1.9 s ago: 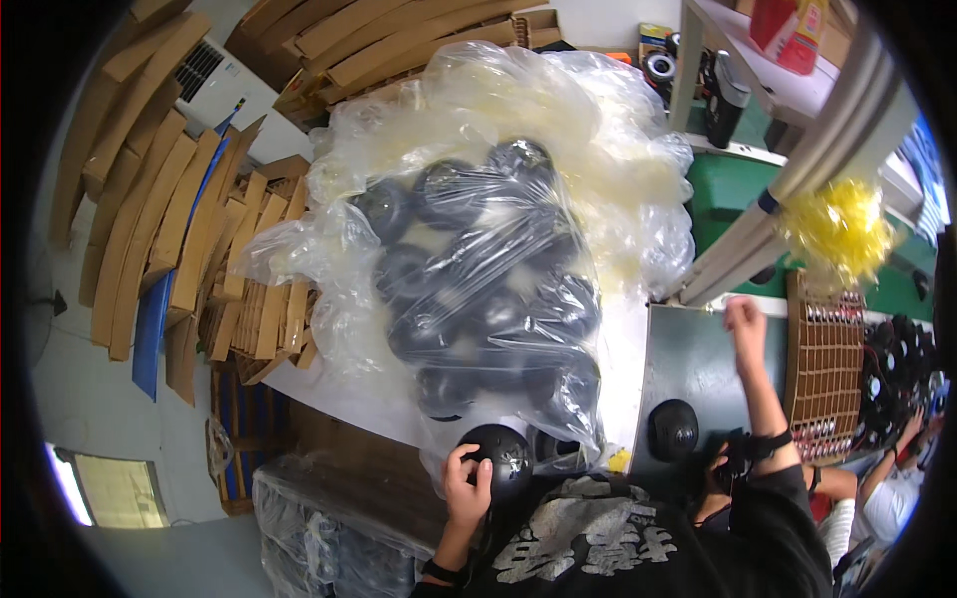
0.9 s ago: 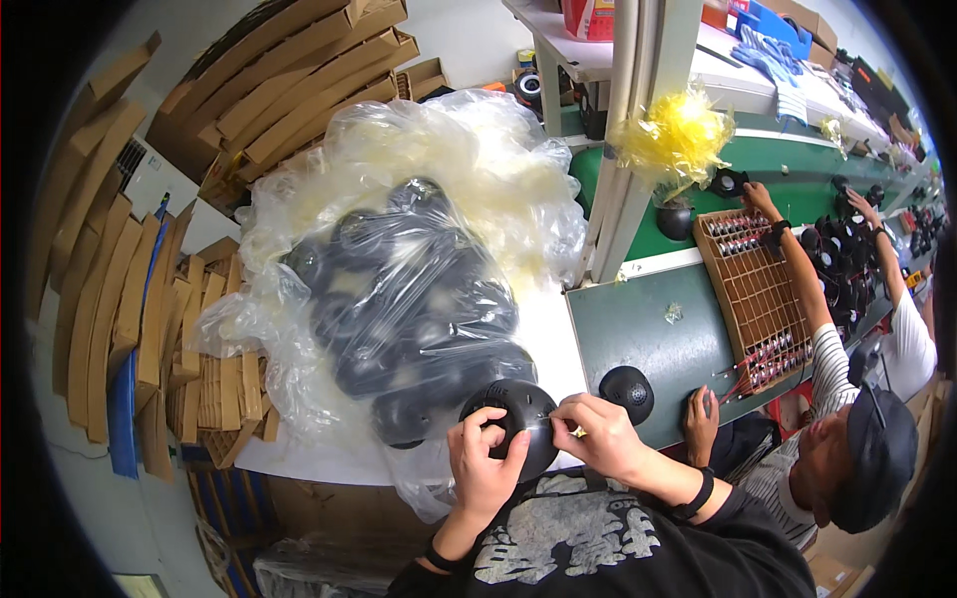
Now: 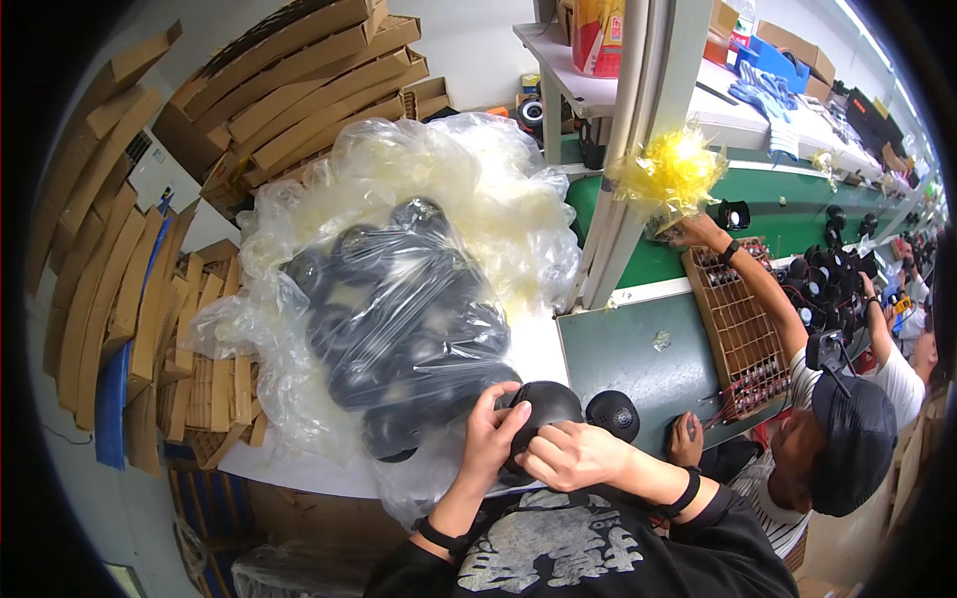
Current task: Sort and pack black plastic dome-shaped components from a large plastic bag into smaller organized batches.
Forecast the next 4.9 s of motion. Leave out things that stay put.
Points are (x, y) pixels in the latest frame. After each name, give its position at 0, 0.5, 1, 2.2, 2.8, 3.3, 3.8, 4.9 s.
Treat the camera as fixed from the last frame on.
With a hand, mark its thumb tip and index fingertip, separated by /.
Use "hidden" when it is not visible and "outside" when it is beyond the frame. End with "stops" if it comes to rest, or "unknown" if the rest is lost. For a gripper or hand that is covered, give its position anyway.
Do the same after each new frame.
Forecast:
black plastic dome shell: (550, 416) (507, 411) (542, 434) (622, 387) (697, 323) (633, 390) (613, 385) (653, 275)
black plastic dome shell: (531, 431) (502, 423) (507, 441) (518, 478) (510, 485) (526, 478) (482, 466) (476, 471)
left hand: (524, 403)/(516, 385) (497, 405)/(473, 381) (494, 421)/(478, 396) (462, 418)/(489, 444) (459, 426)/(477, 453) (457, 429)/(482, 457) (423, 418)/(438, 442) (418, 421)/(436, 444)
right hand: (531, 459)/(550, 459) (700, 211)/(707, 237) (641, 256)/(661, 234) (634, 363)/(593, 353) (727, 313)/(691, 299) (638, 387)/(613, 361) (612, 382)/(628, 356) (659, 257)/(665, 269)

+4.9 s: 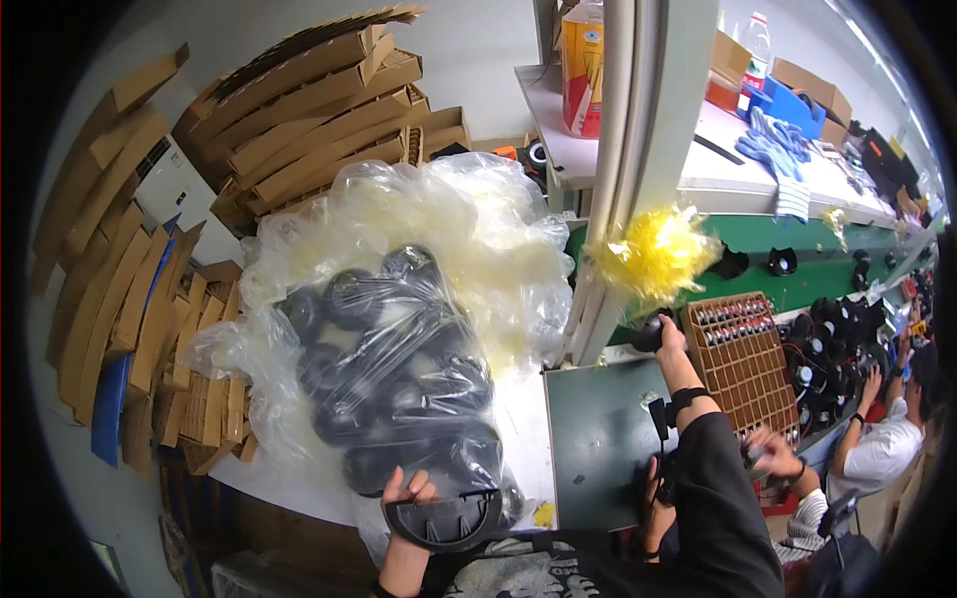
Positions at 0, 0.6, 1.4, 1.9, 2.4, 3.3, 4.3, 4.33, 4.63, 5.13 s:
black plastic dome shell: (443, 520) (537, 408) (388, 556) (277, 574) (205, 520) (562, 493) (639, 527) stops
black plastic dome shell: hidden hidden hidden hidden (488, 508) (488, 508) (470, 519) (470, 519) (445, 533) (455, 496)
black plastic dome shell: hidden hidden hidden hidden (476, 514) (476, 514) (457, 525) (457, 525) (431, 538) (438, 520)
large clear plastic bag: (396, 371) (396, 371) (396, 371) (396, 371) (396, 371) (396, 371) (393, 377) (394, 378) (390, 381) (378, 380)
left hand: (392, 468)/(406, 491) (413, 437)/(427, 454) (404, 448)/(410, 470) (368, 460)/(375, 489) (279, 503)/(278, 485) (469, 518)/(473, 500) (478, 549)/(473, 526) (477, 550)/(473, 525) (455, 557)/(438, 541) (406, 503)/(401, 472)
right hand: (658, 312)/(665, 322) (656, 326)/(657, 328) (495, 497)/(490, 480) (496, 523)/(484, 512) (706, 303)/(718, 295) (579, 479)/(590, 460) (511, 517)/(493, 509) (511, 518)/(492, 510) (497, 535)/(484, 504) (479, 549)/(488, 471)

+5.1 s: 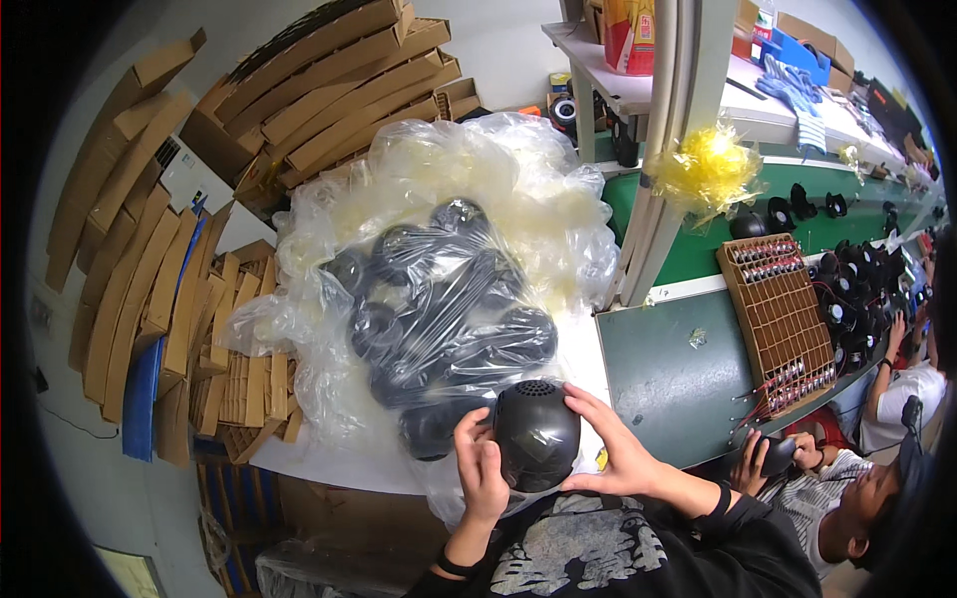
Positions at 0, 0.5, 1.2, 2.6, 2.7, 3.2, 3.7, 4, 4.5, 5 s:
black plastic dome shell: (541, 425) (552, 412) (523, 401) (663, 392) (662, 397) stops
black plastic dome shell: (529, 450) (542, 436) (502, 429) (535, 457) (531, 453) (386, 430) (453, 468) (508, 450) (652, 361) hidden
left hand: (487, 441)/(477, 412) (529, 427)/(511, 408) (517, 423)/(493, 412) (489, 390)/(499, 421) (488, 388)/(496, 418) (373, 401)/(390, 423) (405, 424)/(417, 448) (481, 432)/(505, 431) (516, 460)/(529, 460) (563, 446)/(535, 411)
right hand: (563, 486)/(571, 395) (573, 456)/(577, 443) (723, 250)/(731, 256) (650, 395)/(679, 355) (634, 399)/(653, 357) (728, 302)/(731, 310) (728, 173)/(792, 145) (553, 523)/(529, 442) (656, 407)/(656, 344) (665, 247)/(669, 243)

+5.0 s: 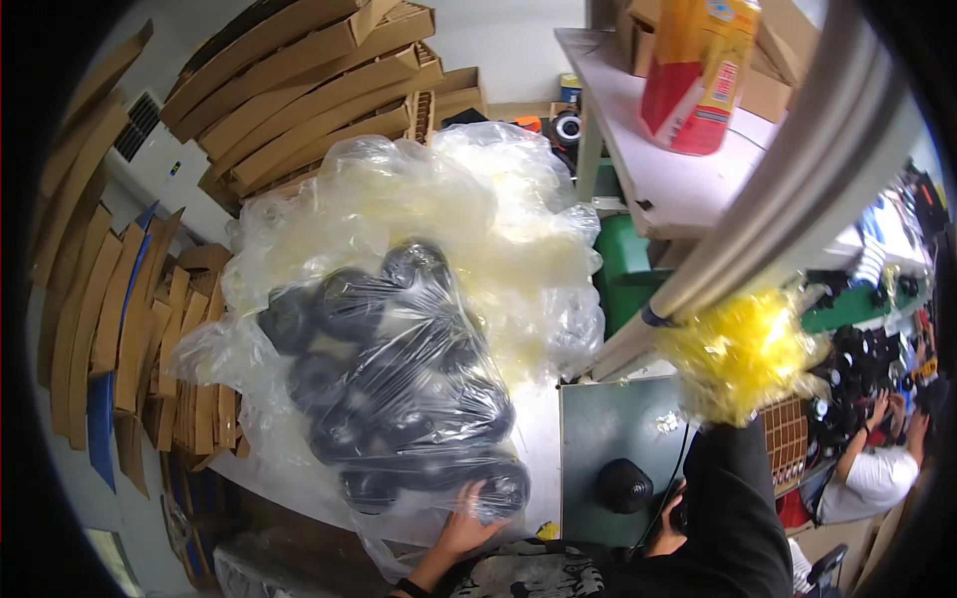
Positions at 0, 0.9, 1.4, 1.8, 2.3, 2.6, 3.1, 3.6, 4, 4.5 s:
black plastic dome shell: (501, 486) (487, 508) (453, 576) (468, 562) (457, 555) (476, 562) (494, 529) (486, 597) (438, 551) outside
black plastic dome shell: (490, 493) (476, 512) (444, 582) (446, 560) (442, 558) (460, 565) (475, 533) (467, 596) (422, 555) outside
large clear plastic bag: (396, 381) (396, 386) (380, 404) stops
left hand: (506, 519)/(481, 479) (495, 522)/(481, 511) (453, 552)/(458, 542) (438, 585)/(445, 561) (423, 506)/(428, 487) (469, 524)/(456, 504) (499, 473)/(482, 461) (488, 524)/(471, 494) (446, 524)/(417, 496) (453, 593)/(459, 547)
right hand: (656, 312)/(662, 304) (523, 541)/(519, 531) (500, 563)/(444, 549) (476, 560)/(532, 485) (482, 570)/(512, 526) (504, 538)/(539, 534) (491, 538)/(507, 539) (529, 587)/(553, 592) (740, 400)/(755, 425) outside/(461, 589)

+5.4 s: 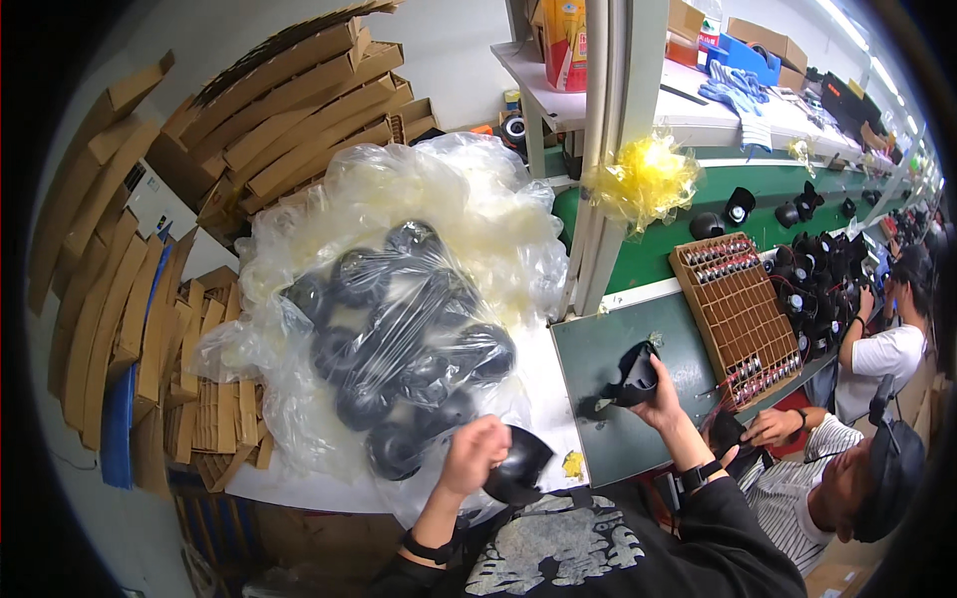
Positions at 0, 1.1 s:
black plastic dome shell: (634, 375) (611, 406)
black plastic dome shell: (516, 465) (556, 456)
left hand: (497, 426)/(505, 444) (530, 406)/(538, 445)
right hand: (652, 357)/(629, 362) (584, 418)/(595, 379)

